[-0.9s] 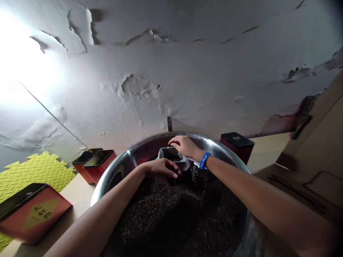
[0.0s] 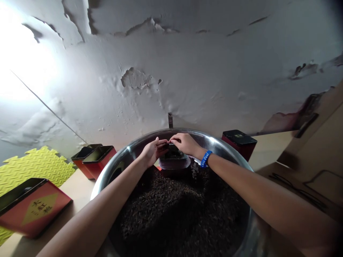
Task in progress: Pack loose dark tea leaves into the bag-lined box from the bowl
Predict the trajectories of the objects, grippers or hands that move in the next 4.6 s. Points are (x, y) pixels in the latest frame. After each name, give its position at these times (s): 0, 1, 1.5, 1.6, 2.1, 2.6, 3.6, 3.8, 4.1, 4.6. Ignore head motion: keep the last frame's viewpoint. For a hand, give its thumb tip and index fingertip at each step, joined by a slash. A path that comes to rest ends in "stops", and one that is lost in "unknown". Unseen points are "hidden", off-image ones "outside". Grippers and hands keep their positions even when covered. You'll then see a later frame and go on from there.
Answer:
red tea box lined with a clear plastic bag: (175, 161) (173, 158) (173, 158) (173, 158) (173, 158) (173, 158) (173, 155) (173, 152) (173, 161) (173, 165)
left hand: (159, 138)/(168, 140) (159, 136)/(169, 140) (151, 151)/(149, 156) (150, 159)/(146, 164) (155, 190)/(149, 187) (157, 192)/(151, 190) (189, 186)/(189, 181) (185, 170)/(185, 168) (175, 151)/(175, 150) (172, 149)/(174, 148)
right hand: (173, 141)/(170, 142) (160, 206)/(153, 197) (171, 212)/(162, 208) (170, 212)/(162, 208) (155, 205)/(160, 200) (155, 166)/(159, 169) (175, 139)/(175, 144) (175, 142)/(173, 145) (174, 145)/(172, 148) (173, 147)/(172, 151)

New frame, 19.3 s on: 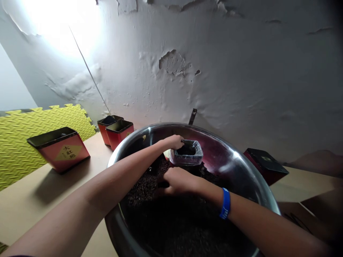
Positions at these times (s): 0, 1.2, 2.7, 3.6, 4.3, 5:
red tea box lined with a clear plastic bag: (186, 156) (188, 164) (188, 164) hidden (188, 163) (189, 162)
left hand: (184, 144)/(183, 144) (180, 150)/(184, 153) (181, 149)/(183, 153) unknown
right hand: (158, 194)/(159, 188) (181, 151)/(182, 151) (181, 153)/(183, 152) (179, 151)/(180, 152) (157, 208)/(152, 188) (156, 226)/(152, 192)

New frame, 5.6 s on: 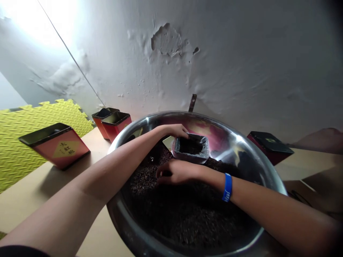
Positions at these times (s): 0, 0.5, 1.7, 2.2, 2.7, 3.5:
right hand: (160, 184)/(158, 179) (159, 192)/(150, 184) unknown

